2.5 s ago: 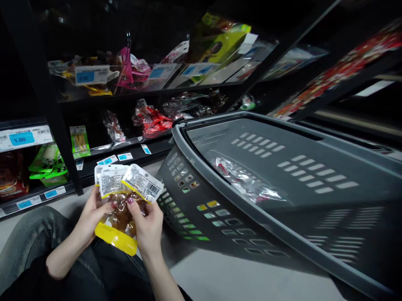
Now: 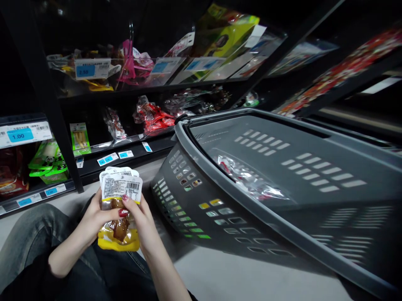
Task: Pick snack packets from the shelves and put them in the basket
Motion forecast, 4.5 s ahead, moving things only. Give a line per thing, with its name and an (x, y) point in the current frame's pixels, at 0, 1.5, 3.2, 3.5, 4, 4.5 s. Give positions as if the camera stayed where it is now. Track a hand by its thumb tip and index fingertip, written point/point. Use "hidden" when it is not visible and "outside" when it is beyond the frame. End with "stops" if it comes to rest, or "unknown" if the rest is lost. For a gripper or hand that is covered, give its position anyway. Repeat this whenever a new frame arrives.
stack of yellow-edged snack packets: (119, 209) (119, 209) (121, 206) (115, 197) (118, 201) (121, 200)
left hand: (127, 208)/(119, 187) (126, 205)/(118, 187) (117, 200)/(110, 188) (113, 197)/(105, 185) (120, 206)/(121, 191) (126, 216)/(123, 196)
right hand: (123, 194)/(122, 183) (124, 192)/(128, 181) (146, 191)/(126, 183) (117, 201)/(121, 183) (118, 210)/(125, 187) (120, 216)/(127, 199)

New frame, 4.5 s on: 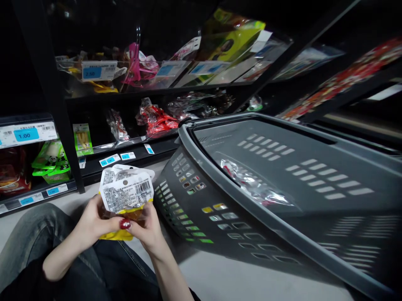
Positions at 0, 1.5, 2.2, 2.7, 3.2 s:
stack of yellow-edged snack packets: (124, 201) (111, 200) (120, 205) (126, 212) (184, 208)
left hand: (129, 218)/(126, 198) (110, 201)/(106, 188) (125, 204)/(118, 189) (116, 206)/(117, 197) (176, 246)/(176, 208)
right hand: (124, 218)/(130, 201) (126, 198)/(129, 181) (256, 157)/(261, 164) (139, 224)/(149, 220) unknown

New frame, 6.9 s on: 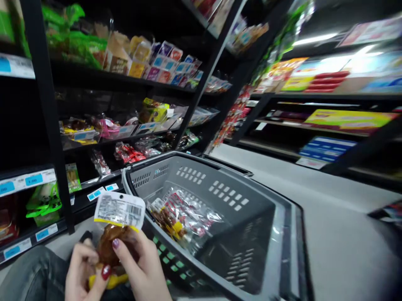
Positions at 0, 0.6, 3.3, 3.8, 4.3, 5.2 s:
yellow-edged clear snack packet: (116, 238) (107, 241) (124, 239) (116, 245) (117, 242) (128, 224)
left hand: (105, 260)/(98, 255) (106, 247)/(111, 236) unknown
right hand: (117, 236)/(112, 227) (104, 240)/(101, 233) (125, 234)/(117, 221) (116, 238)/(107, 226) (118, 235)/(109, 224) (127, 220)/(118, 205)

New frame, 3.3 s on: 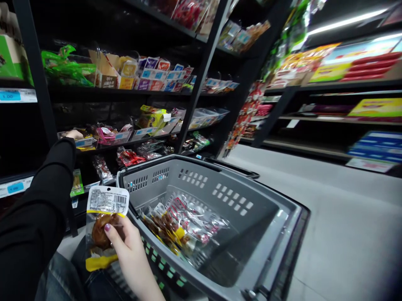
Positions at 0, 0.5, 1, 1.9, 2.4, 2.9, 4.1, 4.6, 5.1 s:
yellow-edged clear snack packet: (105, 227) (98, 232) (100, 230) (113, 218) hidden hidden hidden hidden hidden
yellow-edged clear snack packet: hidden hidden hidden (87, 227) (108, 226) (105, 226) stops
right hand: (105, 223)/(101, 213) (98, 226)/(93, 217) (100, 224)/(95, 216) (111, 213)/(107, 203) (103, 221)/(112, 209) (99, 223)/(102, 215) (101, 219)/(101, 215) stops

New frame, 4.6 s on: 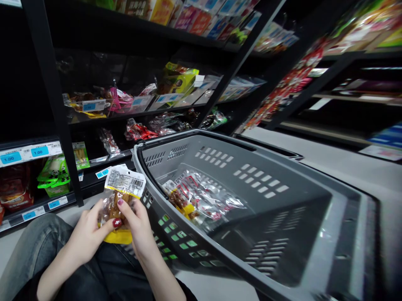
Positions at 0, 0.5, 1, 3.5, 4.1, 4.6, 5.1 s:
yellow-edged clear snack packet: (121, 206) (120, 206) (121, 206) (118, 215) (121, 214) (117, 209) (127, 215)
yellow-edged clear snack packet: hidden hidden hidden hidden hidden (89, 165) (111, 201)
right hand: (119, 198)/(117, 193) (119, 198)/(117, 193) (119, 198)/(117, 193) (118, 207)/(115, 193) (122, 203)/(117, 189) (120, 195)/(116, 188) (122, 195)/(121, 189)

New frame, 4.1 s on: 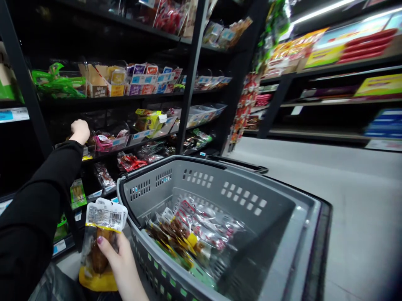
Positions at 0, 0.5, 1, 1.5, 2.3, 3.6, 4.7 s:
yellow-edged clear snack packet: (100, 247) (102, 245) (111, 251) (98, 257) (95, 257) (97, 281) (91, 263)
yellow-edged clear snack packet: hidden (75, 204) (98, 237) (72, 281) (57, 257) (92, 274) (90, 261)
right hand: (99, 235)/(99, 223) (102, 229)/(103, 223) (105, 229)/(107, 224) (95, 246)/(95, 239) (91, 243)/(94, 237) outside/(87, 266) (85, 270)/(85, 250)

